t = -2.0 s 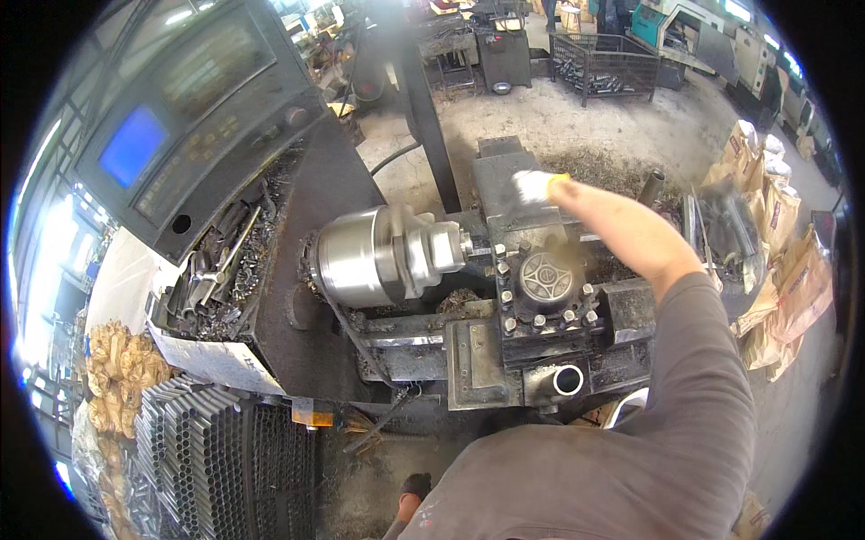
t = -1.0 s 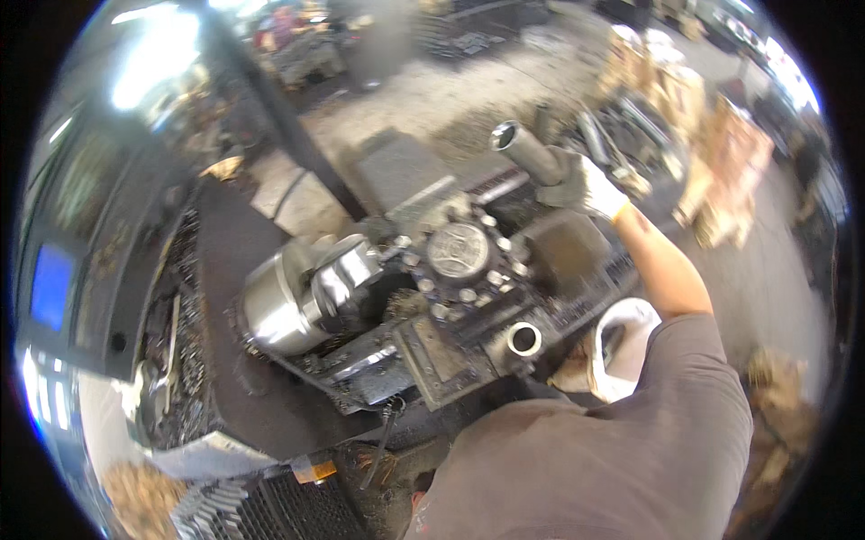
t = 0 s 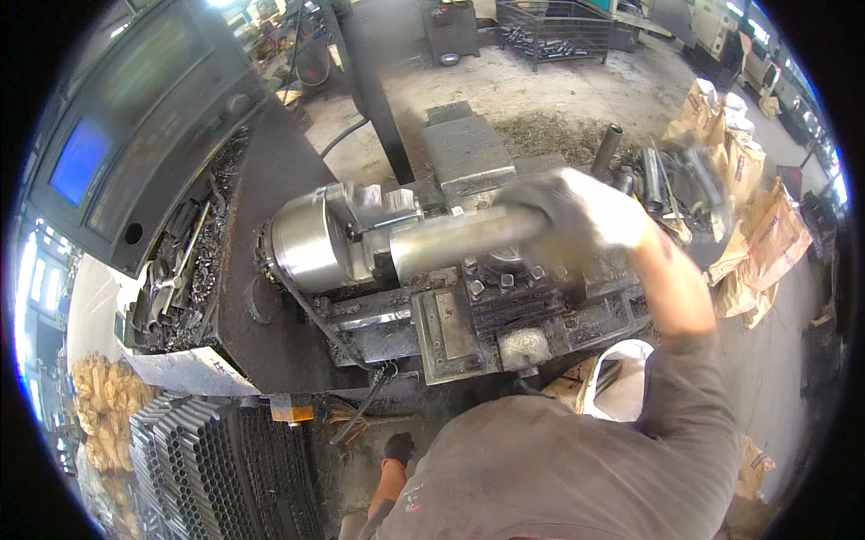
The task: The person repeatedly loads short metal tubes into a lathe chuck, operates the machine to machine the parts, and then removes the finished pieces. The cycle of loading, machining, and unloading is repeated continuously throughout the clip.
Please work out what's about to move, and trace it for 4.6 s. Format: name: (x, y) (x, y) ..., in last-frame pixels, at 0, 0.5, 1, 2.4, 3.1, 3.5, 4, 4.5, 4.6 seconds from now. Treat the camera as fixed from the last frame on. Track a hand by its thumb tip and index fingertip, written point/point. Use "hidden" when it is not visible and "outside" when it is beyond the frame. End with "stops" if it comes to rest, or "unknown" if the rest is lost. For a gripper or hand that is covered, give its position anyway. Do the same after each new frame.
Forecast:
short steel tube: (466, 238) (450, 210) (403, 215) hidden hidden hidden hidden hidden hidden
left hand: (413, 440)/(413, 433) (312, 431)/(312, 425) (292, 424)/(303, 422) outside (548, 515)/(555, 508) outside outside/(669, 535) outside (653, 538)/(646, 538)
right hand: (526, 243)/(502, 210) (491, 209)/(491, 205) (421, 211)/(408, 180) (431, 439)/(420, 438) (401, 444)/(403, 439) (366, 524)/(369, 523) outside unknown

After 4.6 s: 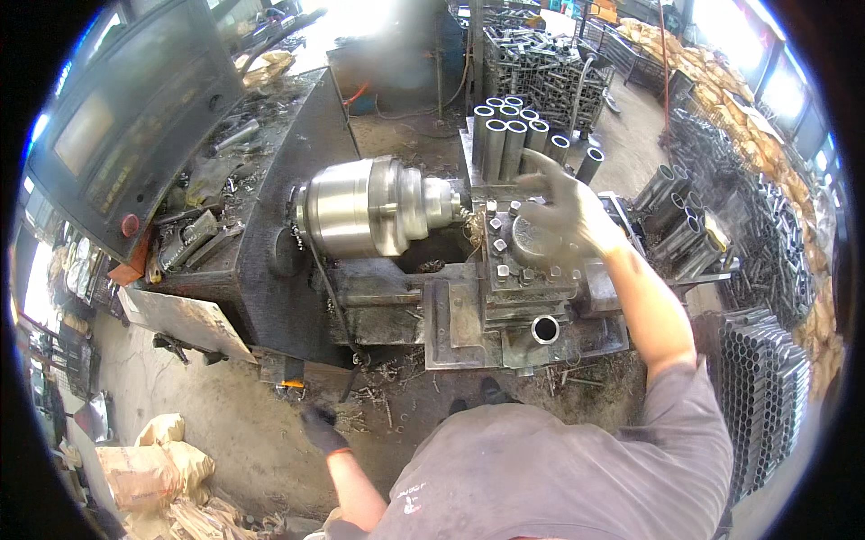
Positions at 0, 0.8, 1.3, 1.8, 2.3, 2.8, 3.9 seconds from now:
short steel tube: (534, 335) (534, 335) (534, 335) (534, 335) (534, 335) (534, 335) (478, 220)
short steel tube: (456, 201) (456, 201) (456, 201) (454, 203) (499, 212) hidden hidden
tangle of metal shavings: (473, 228) (471, 223) (521, 57) hidden hidden hidden hidden
left hand: (303, 404)/(313, 403) (398, 454)/(394, 453) (402, 440)/(403, 445) (409, 447)/(406, 447) (408, 456)/(402, 453) (493, 366)/(478, 333) (308, 398)/(324, 398)
right hand: (525, 210)/(532, 155) (465, 214)/(463, 214) (509, 96)/(518, 72) (459, 223)/(460, 215) (533, 224)/(525, 221) (580, 187)/(577, 170) (517, 227)/(520, 215)

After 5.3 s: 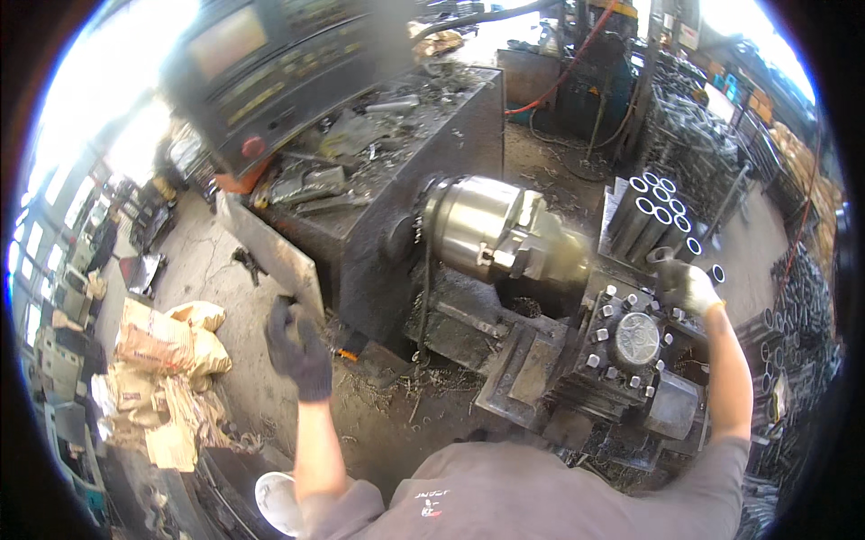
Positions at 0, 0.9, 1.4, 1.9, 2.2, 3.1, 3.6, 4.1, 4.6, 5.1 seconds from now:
short steel tube: (664, 271) (618, 484) (515, 515) outside outside outside stops
left hand: (305, 315)/(286, 304) (425, 440)/(418, 438) outside outside outside outside outside outside outside outside
right hand: (666, 295)/(666, 280) (596, 495)/(590, 481) (521, 512)/(508, 498) outside outside unknown

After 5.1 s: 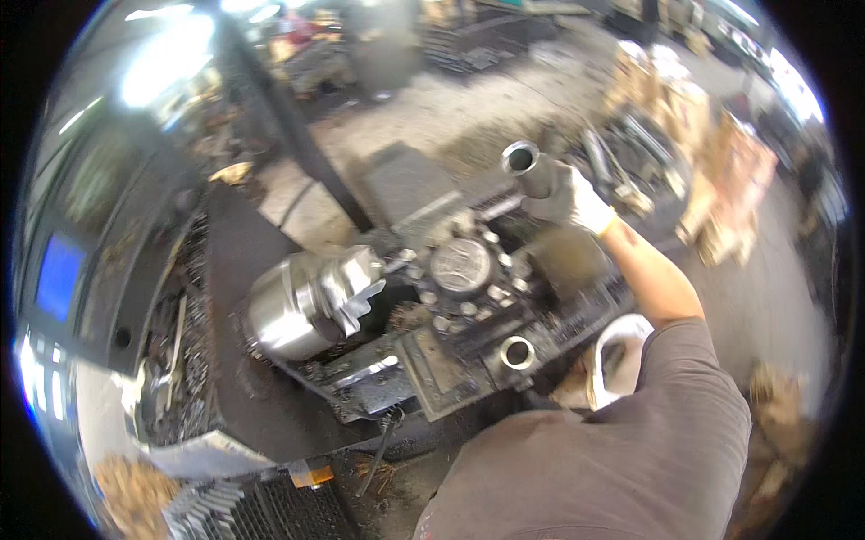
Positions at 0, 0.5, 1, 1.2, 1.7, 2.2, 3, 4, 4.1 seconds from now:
short steel tube: (511, 362) (511, 362) (447, 315) (394, 217) (399, 254) (363, 272) stops
left hand: (443, 470)/(443, 472) (414, 434)/(417, 437) (447, 479)/(443, 476) (444, 483)/(441, 483) (319, 498)/(325, 484) (320, 490)/(328, 486) (196, 260)/(161, 243) (192, 244)/(156, 224) (195, 254)/(156, 235)
right hand: (533, 205)/(530, 175) (615, 322)/(617, 303) (485, 296)/(460, 271) (450, 205)/(430, 191) (421, 252)/(407, 246) (401, 236)/(377, 202) (609, 355)/(607, 364) (621, 370)/(620, 373) (619, 368)/(618, 372)

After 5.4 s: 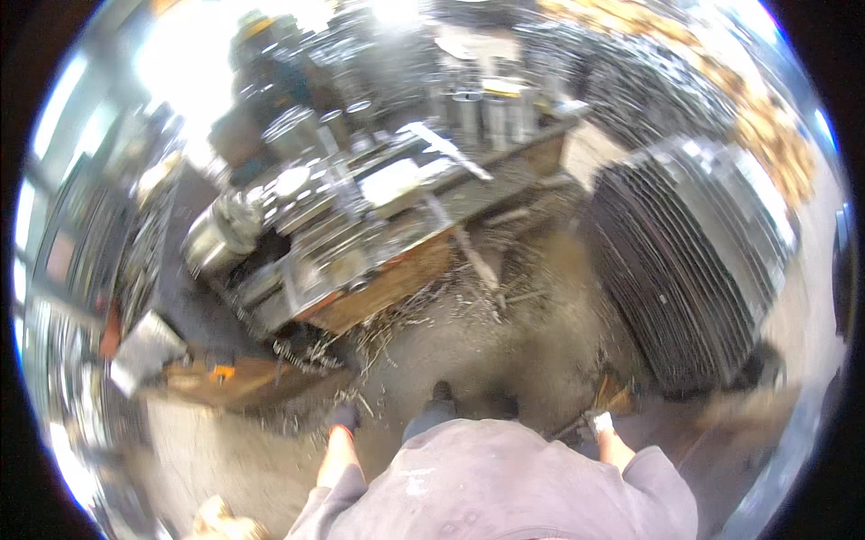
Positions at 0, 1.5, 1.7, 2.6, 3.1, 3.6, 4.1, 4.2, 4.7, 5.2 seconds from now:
short steel tube: hidden (272, 202) (272, 202) (272, 202) (275, 202) (311, 191) hidden hidden hidden hidden
short steel tube: hidden (290, 126) (290, 126) (290, 126) (290, 126) (290, 126) (299, 128) (301, 129) (279, 164) (289, 190)
left hand: (357, 408)/(351, 410) (381, 427)/(380, 429) (386, 431)/(386, 432) (302, 317)/(299, 315) (294, 256)/(289, 248) (281, 198)/(275, 190) (283, 211)/(271, 189) (275, 210)/(263, 189) (269, 286)/(263, 281) (254, 402)/(264, 401)
right hand: (580, 417)/(580, 421) (275, 187)/(288, 175) (272, 212)/(286, 208) (284, 175)/(288, 174) (288, 213)/(294, 206) (341, 190)/(340, 187) (313, 132)/(323, 118) (317, 136)/(325, 122) (328, 164)/(322, 156) (327, 192)/(327, 185)

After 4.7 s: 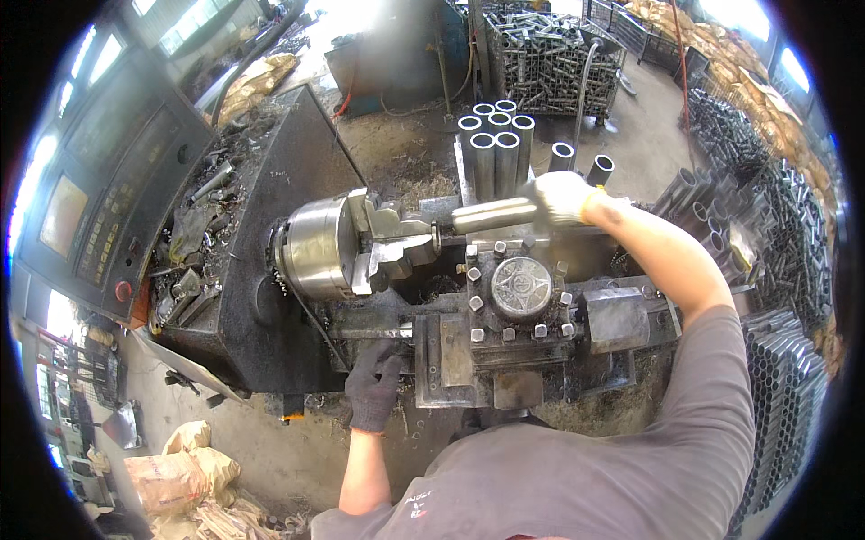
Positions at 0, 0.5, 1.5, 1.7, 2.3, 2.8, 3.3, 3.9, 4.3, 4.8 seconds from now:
short steel tube: hidden hidden hidden (555, 189) (623, 370) (480, 476) outside outside outside outside
short steel tube: (495, 215) (473, 235) (436, 239) (436, 239) (436, 239) hidden hidden hidden hidden hidden
left hand: (397, 359)/(388, 344) (306, 425)/(317, 425) (278, 423)/(283, 423) (211, 380)/(189, 373) (248, 316)/(228, 289) (465, 473)/(451, 468) outside (567, 529)/(569, 522) outside outside
right hand: (540, 225)/(531, 202) (508, 244)/(509, 232) (533, 235)/(530, 225) (552, 205)/(556, 187) (621, 377)/(614, 362) (482, 485)/(466, 466) outside outside outside unknown

